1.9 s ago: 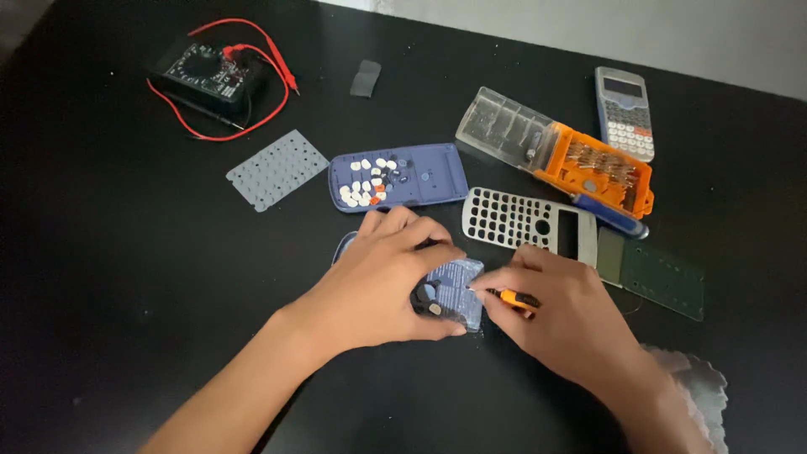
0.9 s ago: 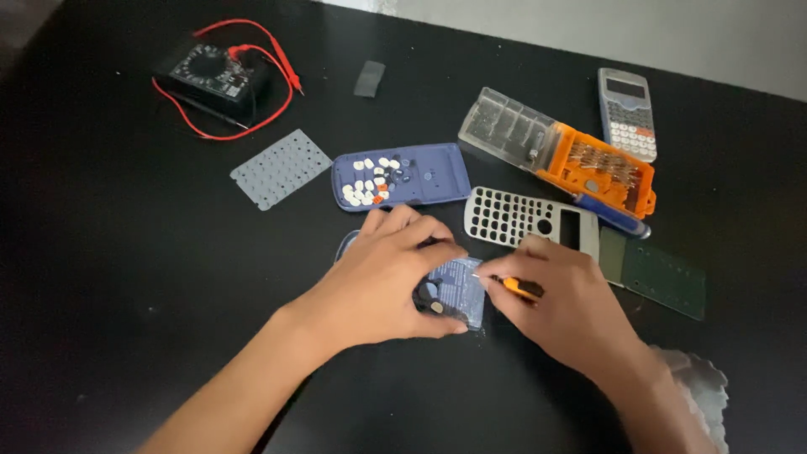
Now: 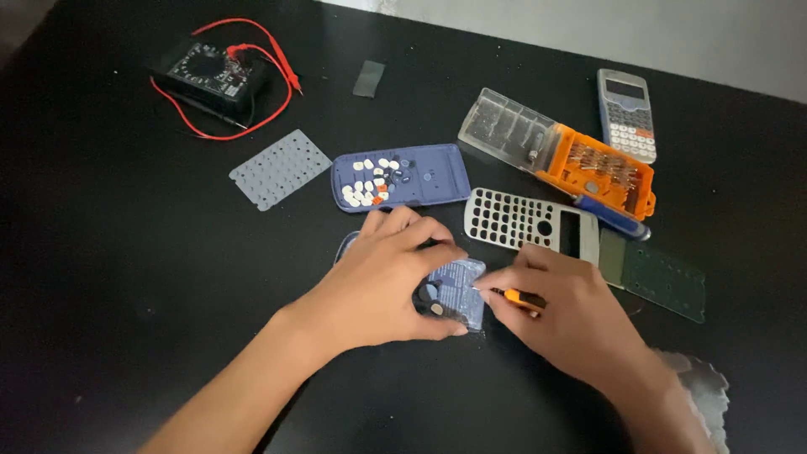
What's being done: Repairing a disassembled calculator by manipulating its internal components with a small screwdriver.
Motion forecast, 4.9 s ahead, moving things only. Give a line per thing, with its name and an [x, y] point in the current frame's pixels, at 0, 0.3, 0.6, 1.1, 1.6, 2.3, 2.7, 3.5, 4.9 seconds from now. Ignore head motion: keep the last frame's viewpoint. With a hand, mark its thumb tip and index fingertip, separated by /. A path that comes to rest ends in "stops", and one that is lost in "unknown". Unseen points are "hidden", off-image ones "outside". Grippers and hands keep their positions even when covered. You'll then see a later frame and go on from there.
translucent blue calculator cover with loose buttons: [421, 286] [418, 285] [420, 287] [421, 286] [446, 303] [439, 362] [440, 363] [466, 351] [465, 352]
left hand: [461, 336]/[464, 257] [462, 336]/[463, 261] [462, 335]/[463, 260] [462, 334]/[463, 260] [491, 330]/[453, 272] [447, 334]/[457, 261] [402, 418]/[456, 278] [441, 404]/[451, 262] [441, 406]/[453, 262]
right hand: [493, 300]/[477, 289] [492, 292]/[478, 281] [493, 296]/[478, 286] [490, 281]/[484, 273] [493, 279]/[490, 262] [487, 304]/[479, 289] [479, 308]/[468, 296] [484, 294]/[474, 279] [481, 289]/[471, 276]

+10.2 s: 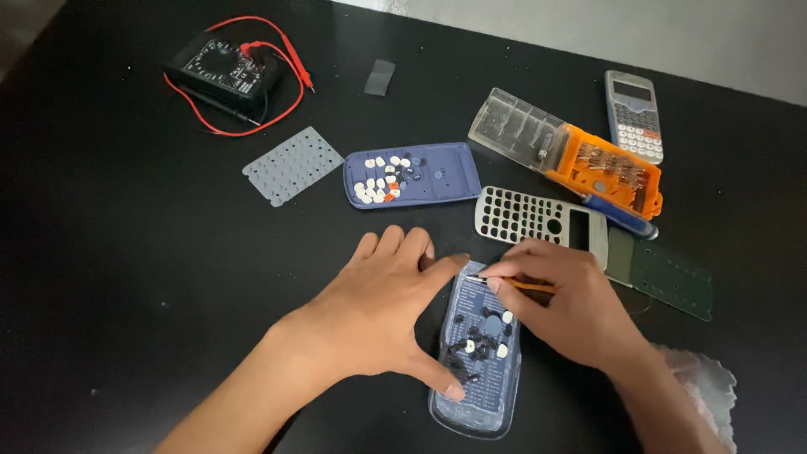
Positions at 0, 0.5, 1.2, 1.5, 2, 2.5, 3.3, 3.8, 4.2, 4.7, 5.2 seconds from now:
translucent blue calculator cover with loose buttons: [478, 348] [479, 349] [426, 318] [434, 312] [433, 313] [434, 312] [432, 312] [424, 292] [422, 292] [427, 288] [428, 288]
small orange and black screwdriver: [522, 285] [522, 285] [565, 274] [569, 281] [583, 282] [583, 282] [583, 282] [614, 297] [639, 286] [545, 292] [522, 288]
pale pink cleaning cloth: [699, 396] [699, 396] [699, 396] [699, 396] [612, 410] [556, 390] [602, 411] stops
left hand: [454, 402]/[465, 259] [453, 401]/[464, 262] [401, 283]/[440, 267] [465, 364]/[473, 275] [458, 365]/[482, 279] [461, 364]/[482, 285] [457, 362]/[483, 279] [454, 344]/[473, 265] [453, 345]/[472, 265] [467, 338]/[468, 262] [467, 338]/[466, 262]
right hand: [496, 284]/[483, 278] [496, 284]/[482, 276] [537, 274]/[526, 262] [543, 279]/[539, 268] [564, 345]/[558, 328] [513, 324]/[481, 294] [574, 335]/[538, 302] [587, 311]/[593, 278] [614, 289]/[605, 271] [509, 282]/[499, 280] [493, 285]/[485, 277]

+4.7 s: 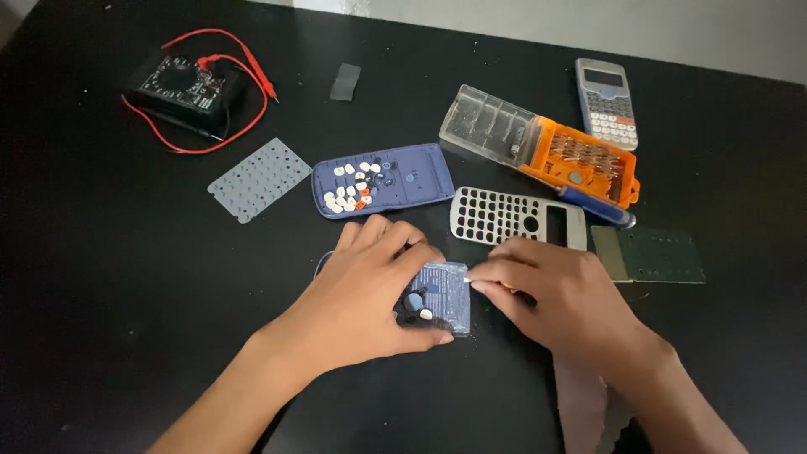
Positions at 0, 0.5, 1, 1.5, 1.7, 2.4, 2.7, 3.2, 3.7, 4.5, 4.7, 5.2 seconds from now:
small orange and black screwdriver: [517, 293] [495, 289] [489, 297] [490, 294] [490, 296] stops
right hand: [484, 283]/[473, 282] [469, 287]/[460, 279] [467, 286]/[463, 288] [466, 292]/[463, 285] [472, 295]/[466, 289] [471, 282]/[464, 285] [470, 289]/[467, 294] [473, 282]/[464, 287] [475, 279]/[464, 287] [472, 272]/[458, 276] [473, 276]/[461, 281] [478, 269]/[463, 282]

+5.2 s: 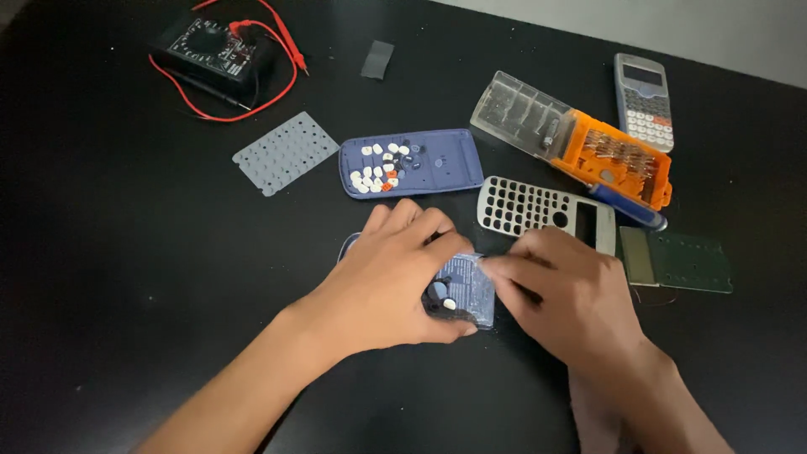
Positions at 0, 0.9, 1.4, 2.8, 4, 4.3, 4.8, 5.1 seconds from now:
small orange and black screwdriver: [527, 293] [528, 305] [535, 294] [599, 265] [528, 290] [526, 302] [529, 301] [530, 310]
left hand: [470, 334]/[466, 258] [470, 332]/[468, 259] [471, 333]/[469, 254] [480, 293]/[459, 321] [462, 338]/[470, 255] stops
right hand: [506, 261]/[490, 273] [501, 282]/[492, 288] [506, 294]/[485, 281] [556, 266]/[545, 259] [501, 285]/[493, 275] [498, 298]/[488, 293] [503, 294]/[492, 287] [503, 296]/[497, 298]

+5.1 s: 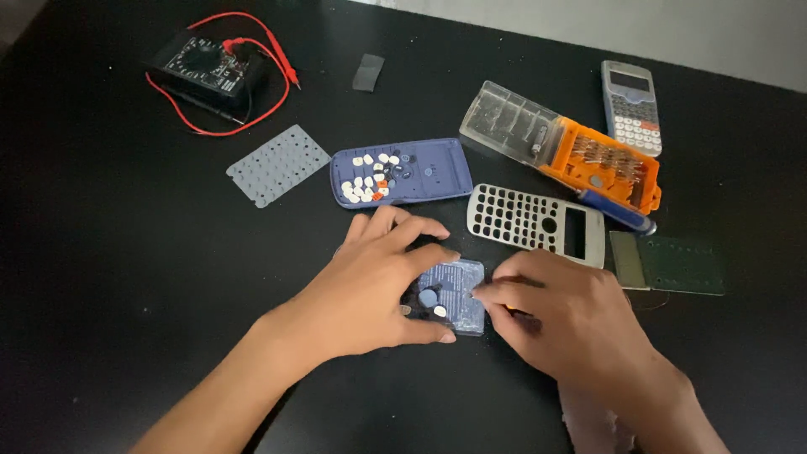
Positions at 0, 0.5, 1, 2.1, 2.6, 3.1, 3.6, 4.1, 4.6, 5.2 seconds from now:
translucent blue calculator cover with loose buttons: [412, 295] [415, 295] [413, 296] [423, 309] stops
small orange and black screwdriver: [520, 314] [518, 320] [518, 322] [515, 340] [506, 342] [498, 337] stops
left hand: [449, 344]/[457, 259] [451, 343]/[456, 259] [449, 342]/[454, 261] [467, 337]/[439, 264] [468, 336]/[439, 263] [466, 338]/[438, 267] [466, 338]/[439, 269] [464, 334]/[437, 266] [465, 339]/[437, 268] [465, 343]/[440, 267]
right hand: [493, 300]/[487, 303] [493, 299]/[482, 302] [490, 303]/[481, 299] [497, 331]/[488, 316] [482, 332]/[483, 323] [479, 328]/[476, 319] [480, 327]/[476, 312] [478, 329]/[475, 311] [479, 329]/[480, 318] [477, 326]/[480, 320]

